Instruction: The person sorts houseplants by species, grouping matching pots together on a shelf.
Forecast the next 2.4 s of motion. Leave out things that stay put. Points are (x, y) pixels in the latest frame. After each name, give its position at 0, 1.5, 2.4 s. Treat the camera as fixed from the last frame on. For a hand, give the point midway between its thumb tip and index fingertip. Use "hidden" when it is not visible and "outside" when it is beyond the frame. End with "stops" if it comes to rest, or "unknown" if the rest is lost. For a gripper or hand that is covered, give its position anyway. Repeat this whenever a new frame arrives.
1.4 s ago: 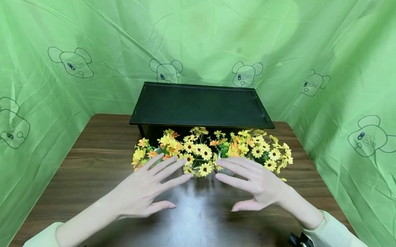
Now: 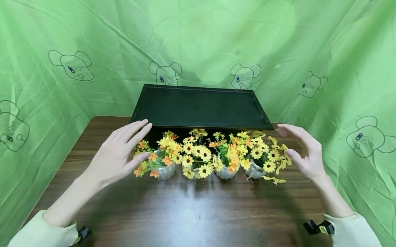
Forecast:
left hand: (148, 140) (126, 113) (129, 118)
right hand: (286, 137) (296, 141) unknown

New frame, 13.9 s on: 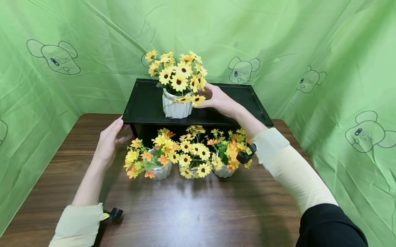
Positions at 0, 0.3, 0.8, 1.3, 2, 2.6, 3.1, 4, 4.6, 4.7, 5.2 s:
right hand: (192, 94) (202, 91) (213, 94) (227, 99) (225, 113) (205, 136) (184, 169) (179, 202) (194, 201) (196, 197) (204, 183)

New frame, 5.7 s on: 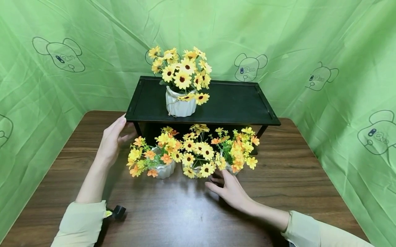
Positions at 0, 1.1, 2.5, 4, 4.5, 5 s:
right hand: (208, 178) (199, 167) (201, 168) unknown

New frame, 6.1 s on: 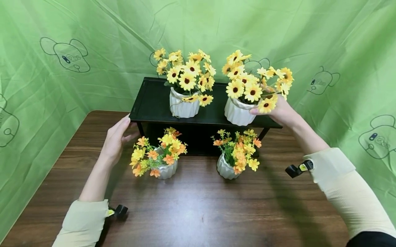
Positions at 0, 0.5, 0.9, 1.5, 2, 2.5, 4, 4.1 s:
white pot of yellow daisies: (248, 93) (243, 88) stops
right hand: (250, 99) (244, 93) (243, 93) (243, 94) (247, 96) (257, 96) (278, 116) (279, 118)

